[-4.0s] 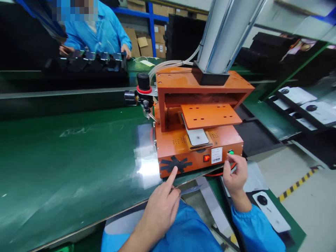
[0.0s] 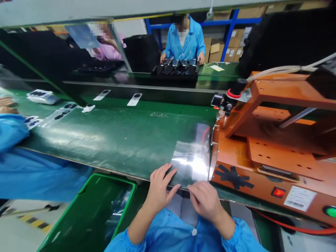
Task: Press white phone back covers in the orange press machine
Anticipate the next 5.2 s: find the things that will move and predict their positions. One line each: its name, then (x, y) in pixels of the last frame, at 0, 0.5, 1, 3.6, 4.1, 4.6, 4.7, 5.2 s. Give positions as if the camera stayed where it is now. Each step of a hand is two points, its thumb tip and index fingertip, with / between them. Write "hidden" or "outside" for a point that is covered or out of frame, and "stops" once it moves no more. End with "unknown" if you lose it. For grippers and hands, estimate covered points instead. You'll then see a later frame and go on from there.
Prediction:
white phone back cover: (134, 99) (134, 99) (134, 99) (150, 98) (154, 96) (158, 144) (159, 158) (158, 167)
left hand: (176, 184)/(175, 169) (167, 179)/(172, 170) (153, 171)/(156, 165) (150, 103)/(146, 102) (153, 98)/(150, 97) (152, 152)/(157, 148) (158, 172)/(161, 162) (171, 193)/(166, 173)
right hand: (193, 193)/(186, 187) (187, 188)/(184, 179) (183, 188)/(187, 174) unknown

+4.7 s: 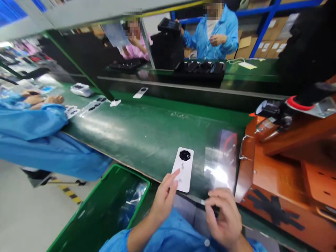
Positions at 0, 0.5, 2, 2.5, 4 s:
white phone back cover: (183, 169) (186, 181) (189, 177) (189, 187) outside
left hand: (177, 181)/(180, 170) (189, 207)/(184, 182) (189, 200)/(186, 181) (183, 199)/(185, 192) outside
right hand: (209, 204)/(207, 204) (195, 162)/(195, 165) (192, 159)/(192, 162) (186, 220)/(183, 195) outside

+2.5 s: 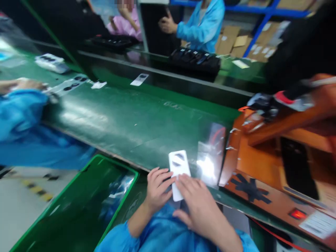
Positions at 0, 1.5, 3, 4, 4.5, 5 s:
white phone back cover: (298, 168) (318, 178) (249, 218) outside outside outside
white phone back cover: (180, 174) (328, 212) (306, 194) stops
left hand: (173, 186)/(175, 179) outside/(329, 166) (234, 220)/(229, 226) outside/(250, 248) unknown
right hand: (175, 204)/(174, 181) (329, 240)/(330, 224) outside outside/(252, 245) outside outside

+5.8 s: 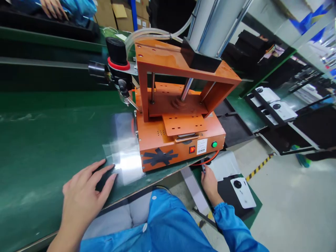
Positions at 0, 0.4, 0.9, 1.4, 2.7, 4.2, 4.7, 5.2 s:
white phone back cover: (204, 167) (209, 170) (209, 171) (212, 171) hidden hidden hidden hidden
white phone back cover: outside outside outside outside outside (16, 72) (47, 131) (80, 195)
left hand: (113, 175)/(112, 167) (113, 175)/(113, 168) (113, 175)/(113, 168) (119, 181)/(117, 166) (93, 172)/(94, 165) (19, 80)/(12, 74) unknown
right hand: (204, 172)/(205, 166) (210, 173)/(214, 167) (213, 172)/(214, 168) (210, 172)/(214, 167) (91, 167)/(92, 168) unknown

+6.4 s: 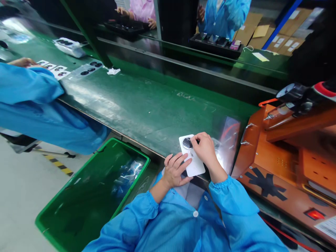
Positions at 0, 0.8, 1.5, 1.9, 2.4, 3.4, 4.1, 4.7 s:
white phone back cover: (321, 189) (321, 189) (321, 189) (321, 189) (286, 198) (239, 209) (253, 218) outside
white phone back cover: (192, 155) (192, 155) (207, 184) (326, 203) (325, 200) (298, 176) (291, 177) (291, 177)
left hand: (191, 177)/(190, 160) (191, 177)/(190, 160) (200, 188)/(204, 178) outside unknown
right hand: (193, 138)/(191, 142) (193, 138)/(192, 141) (231, 210)/(220, 195) outside outside (306, 194)/(325, 183) outside outside

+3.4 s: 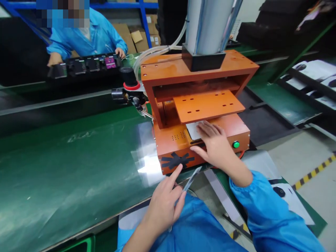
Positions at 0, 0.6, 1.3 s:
white phone back cover: (188, 185) (198, 181) (237, 174)
left hand: (181, 195)/(180, 200) (185, 195)/(184, 199) (202, 217)/(203, 210)
right hand: (195, 145)/(198, 129) (242, 165)/(243, 153) (249, 184)/(248, 180)

